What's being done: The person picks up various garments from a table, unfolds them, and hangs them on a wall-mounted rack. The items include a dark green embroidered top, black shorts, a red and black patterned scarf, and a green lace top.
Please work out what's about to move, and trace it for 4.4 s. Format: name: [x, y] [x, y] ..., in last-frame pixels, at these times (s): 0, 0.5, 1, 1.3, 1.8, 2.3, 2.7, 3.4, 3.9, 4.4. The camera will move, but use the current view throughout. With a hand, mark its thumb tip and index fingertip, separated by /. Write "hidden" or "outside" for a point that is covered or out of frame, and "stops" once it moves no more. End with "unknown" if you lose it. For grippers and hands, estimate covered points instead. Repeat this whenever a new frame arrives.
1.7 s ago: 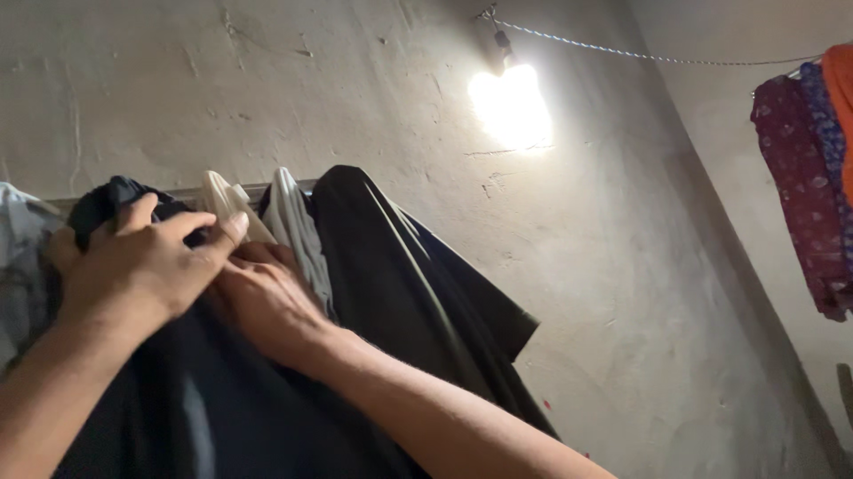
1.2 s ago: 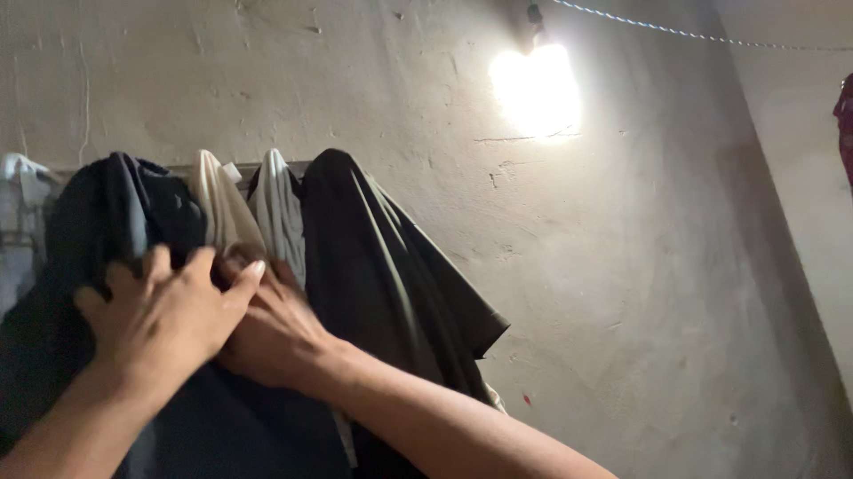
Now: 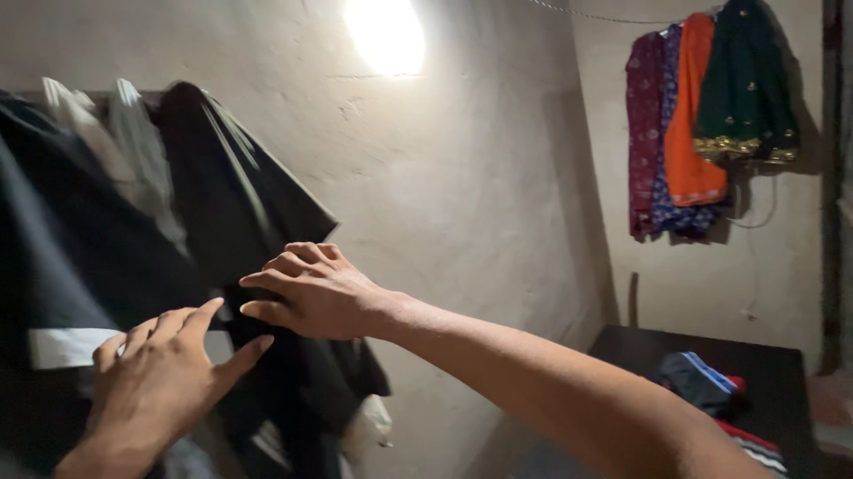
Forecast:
left hand: [264, 344]/[209, 306] [481, 394]/[451, 349] [567, 473]/[533, 424] outside/[566, 462] outside/[687, 458] [788, 452]/[759, 421] [744, 440]/[727, 408] [759, 471]/[717, 434] outside outside
right hand: [252, 315]/[246, 279] [477, 381]/[465, 346] [573, 458]/[555, 422] outside/[587, 462] outside/[702, 458] [810, 464]/[776, 434] [770, 448]/[742, 426] [767, 473]/[744, 457] outside outside

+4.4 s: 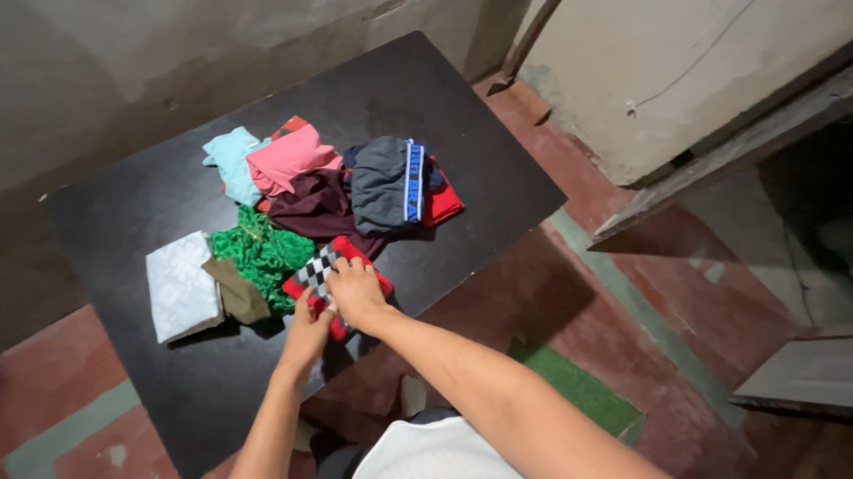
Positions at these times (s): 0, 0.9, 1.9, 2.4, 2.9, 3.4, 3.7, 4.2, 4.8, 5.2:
red scarf with black and white diamond pattern: [327, 279] [310, 302] [290, 246] [306, 279] [335, 289] [326, 285] [313, 261] [336, 289] [331, 293] [322, 287]
left hand: [333, 306]/[312, 288] [302, 307]/[273, 302] [238, 245]/[223, 221] [229, 218]/[229, 187] [278, 233]/[287, 223] [251, 223]/[247, 229] [219, 220]/[213, 228] [286, 225]/[273, 209] [243, 214]/[244, 211] [212, 209]/[216, 204]
right hand: [336, 302]/[329, 279] [316, 288]/[314, 276] [291, 203]/[277, 165] [295, 215]/[286, 240] [295, 214]/[284, 201] [294, 227]/[292, 226] [324, 180]/[323, 176] [296, 206]/[294, 200] [300, 247]/[288, 229] [281, 237]/[268, 220]

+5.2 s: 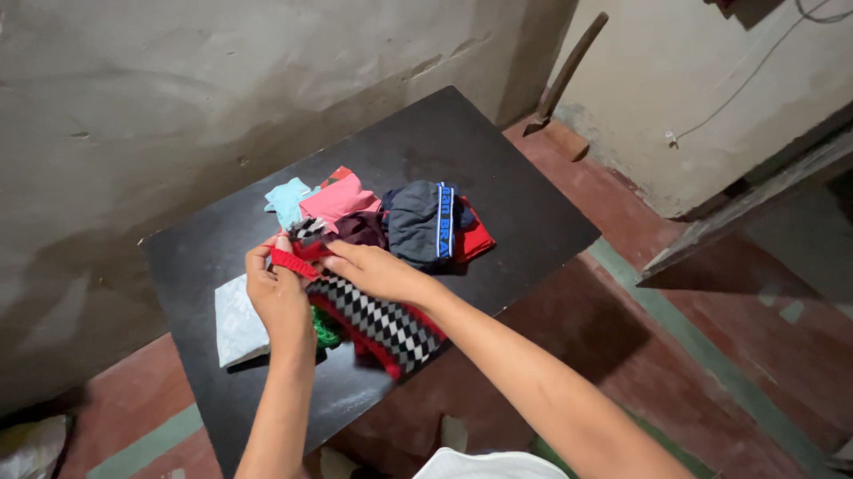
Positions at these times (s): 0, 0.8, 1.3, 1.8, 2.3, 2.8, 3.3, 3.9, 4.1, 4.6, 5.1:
red scarf with black and white diamond pattern: [367, 309] [366, 301] [363, 259] [320, 267] [298, 256] [334, 291] [348, 219] [279, 156] [306, 227] [243, 132] [231, 84]
left hand: [281, 243]/[284, 239] [293, 243]/[298, 238] [376, 272]/[387, 267] [274, 224]/[322, 214] [202, 181]/[254, 167] [235, 199]/[277, 187] [356, 255]/[343, 229] [155, 181]/[127, 156] [260, 231]/[239, 188] [191, 99]/[220, 106] [176, 46]/[201, 35]
right hand: [333, 267]/[323, 253] [330, 256]/[323, 239] [349, 182]/[327, 181] [339, 249]/[325, 248] [325, 302]/[323, 297] [315, 273]/[293, 263] [330, 142]/[320, 124] [384, 106]/[389, 91] [326, 158]/[328, 137] [326, 45]/[296, 22] [364, 26]/outside

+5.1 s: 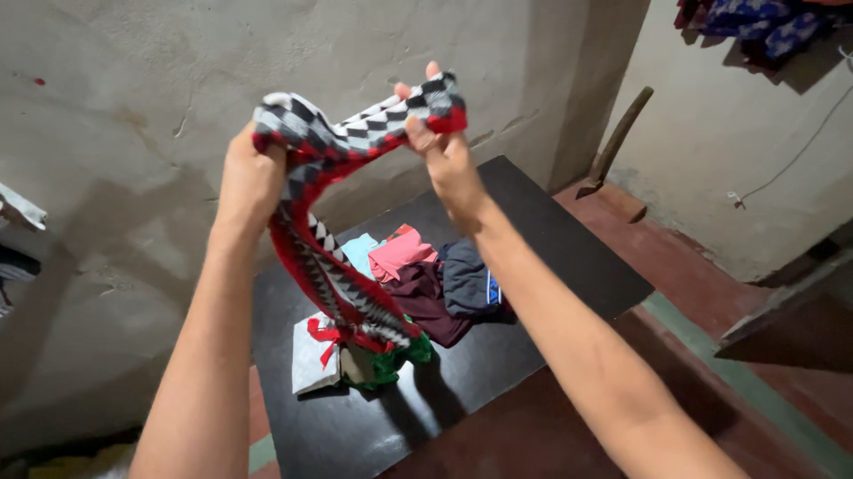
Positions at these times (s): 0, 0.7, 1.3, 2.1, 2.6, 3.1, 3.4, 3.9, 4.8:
red scarf with black and white diamond pattern: [313, 166] [381, 152] [367, 177] [391, 132] [397, 202] [374, 212] [348, 252] [364, 262] [82, 354]
left hand: [277, 142]/[295, 133] [358, 215]/[332, 153] [354, 103]/[358, 86] [315, 158]/[313, 150] [364, 159]/[324, 117] [307, 151]/[315, 148] [266, 159]/[296, 148] [324, 203]/[326, 190] [42, 330]/[18, 253]
right hand: [413, 119]/[433, 69] [400, 78]/[412, 55] [378, 179]/[395, 112] [532, 70]/[518, 66] [472, 101]/[446, 110] [330, 137]/[323, 146] [349, 158]/[319, 184] [325, 159]/[326, 144] outside

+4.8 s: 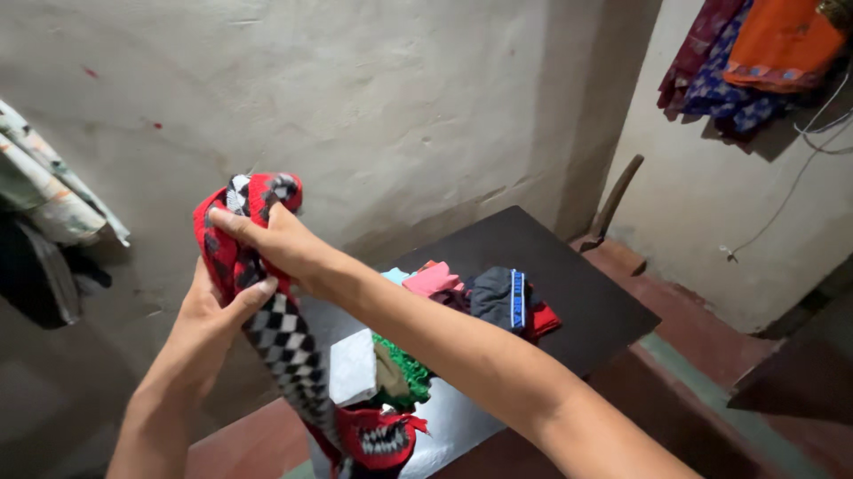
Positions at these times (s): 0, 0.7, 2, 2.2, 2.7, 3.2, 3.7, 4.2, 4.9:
red scarf with black and white diamond pattern: [273, 313] hidden outside outside hidden outside outside outside outside
left hand: [266, 286]/[240, 233] [88, 356]/[92, 345] [36, 302]/[34, 296] outside outside outside outside outside outside
right hand: [216, 213]/[220, 221] [101, 274]/[126, 236] [41, 224]/[31, 203] outside outside outside outside outside outside

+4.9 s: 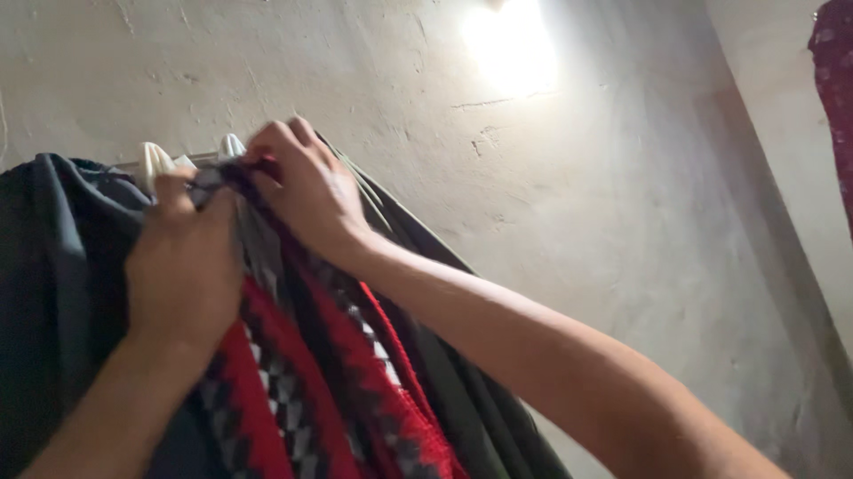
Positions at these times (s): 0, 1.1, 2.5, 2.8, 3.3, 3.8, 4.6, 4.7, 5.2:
red scarf with black and white diamond pattern: [300, 339] [233, 335] hidden hidden hidden hidden hidden hidden hidden
left hand: [226, 222]/[230, 202] [145, 199]/[121, 172] outside outside unknown
right hand: [256, 179]/[254, 152] [144, 160]/[157, 149] outside outside unknown

